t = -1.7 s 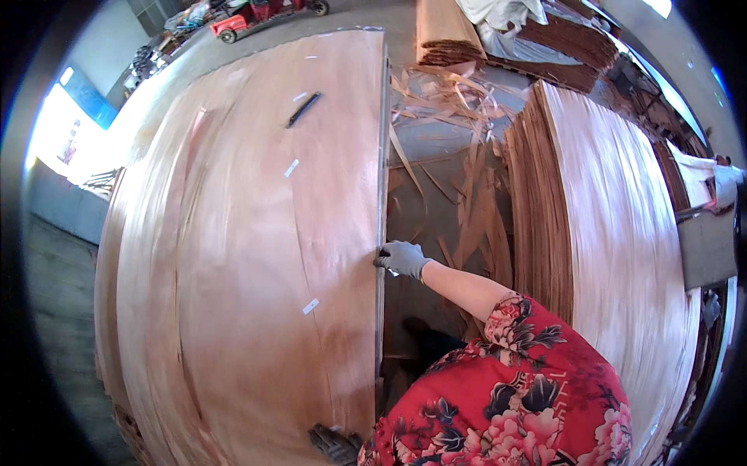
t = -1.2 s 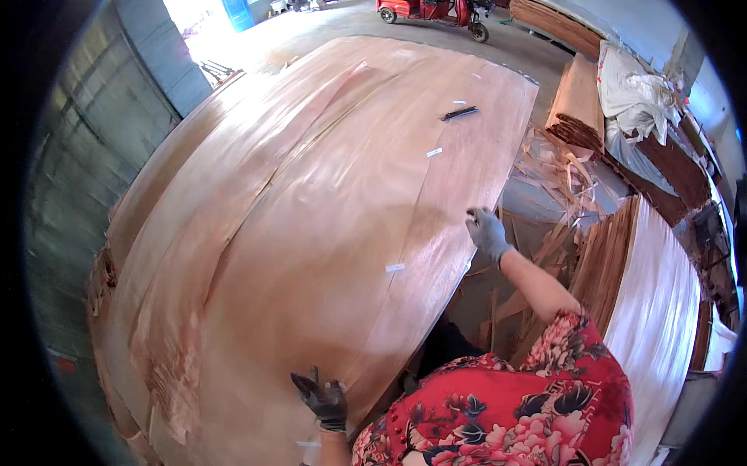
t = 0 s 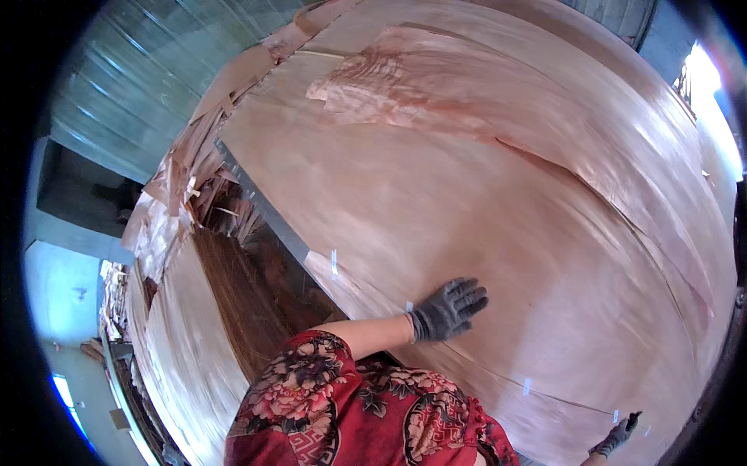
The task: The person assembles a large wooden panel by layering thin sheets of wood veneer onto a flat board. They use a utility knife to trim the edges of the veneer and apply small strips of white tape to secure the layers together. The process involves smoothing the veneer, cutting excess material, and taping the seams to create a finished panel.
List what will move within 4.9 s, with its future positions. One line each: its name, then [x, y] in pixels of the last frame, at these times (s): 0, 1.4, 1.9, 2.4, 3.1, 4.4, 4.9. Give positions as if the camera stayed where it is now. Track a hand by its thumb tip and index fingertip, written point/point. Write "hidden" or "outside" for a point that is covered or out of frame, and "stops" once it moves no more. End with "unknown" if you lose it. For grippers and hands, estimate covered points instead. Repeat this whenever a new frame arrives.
dark utility knife: [631, 422] [685, 243] [574, 243] [372, 239] [499, 220] [220, 218] [176, 236]
long tapered veneer sheet: [514, 111] [569, 119] [529, 177] [464, 255] [574, 264] [467, 237] [463, 214]
left hand: [468, 328]/[483, 302] [471, 266]/[475, 227] [482, 266]/[473, 216] [356, 221]/[369, 217] [327, 268]/[333, 254] [261, 173]/[301, 159] [229, 125]/[261, 105]
right hand: [627, 416]/[639, 409] [715, 231]/[715, 230] unknown

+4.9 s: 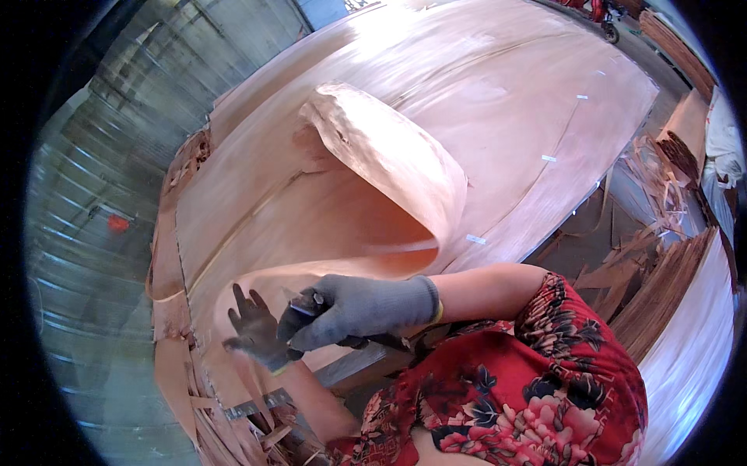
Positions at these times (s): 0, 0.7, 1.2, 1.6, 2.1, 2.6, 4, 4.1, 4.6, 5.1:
dark utility knife: [344, 323] [469, 190] [404, 146] [325, 160] [431, 240] [510, 304] [542, 238] [527, 267] [491, 292] [531, 256]
long tapered veneer sheet: [403, 204] [387, 213] [317, 220] [336, 250] [354, 268] [417, 259] [390, 267] [396, 265] [359, 290] [357, 296]
left hand: [233, 337]/[235, 299] [323, 305]/[329, 284] [255, 367]/[249, 352] [271, 385]/[261, 361] [286, 356]/[281, 340] [315, 363]/[311, 349] [299, 385]/[285, 369] [296, 380]/[284, 366] [286, 378]/[272, 369] [302, 373]/[294, 361]
right hand: [300, 345]/[287, 339] [445, 167]/[447, 173] [381, 150]/[384, 135] [330, 227]/[306, 233] [412, 234]/[398, 221] [505, 259]/[511, 262] [533, 196]/[530, 201] [520, 218]/[516, 221] [490, 247]/[495, 247] [524, 220]/[518, 221]

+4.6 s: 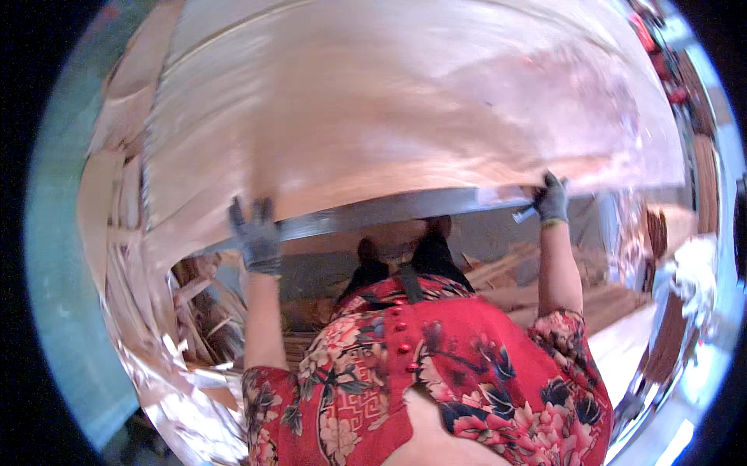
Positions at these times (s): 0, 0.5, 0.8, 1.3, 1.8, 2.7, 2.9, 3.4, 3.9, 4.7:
dark utility knife: [529, 210] [555, 204] [552, 229] [533, 252] [537, 245] [547, 240] [555, 243] [554, 248] [542, 270] [452, 231]
long tapered veneer sheet: [438, 134] [404, 142] [404, 160] [439, 172] [398, 177] [408, 164] [411, 160] [420, 172] [427, 197] [393, 197]
left hand: [270, 212]/[259, 193] [299, 210]/[296, 189] [282, 221]/[277, 201] [255, 235]/[251, 214] [269, 227]/[263, 209] [273, 229]/[269, 212] [282, 222]/[278, 206] [283, 231]/[280, 215] [282, 246]/[269, 225] [298, 229]/[266, 215]
right hand: [551, 173]/[553, 176] [568, 173]/[562, 170] [562, 196]/[554, 195] [547, 216]/[548, 225] [552, 213]/[546, 217] [554, 217]/[550, 221] [555, 217]/[551, 222] [556, 222]/[552, 228] [554, 235]/[545, 235] [445, 182]/[436, 182]

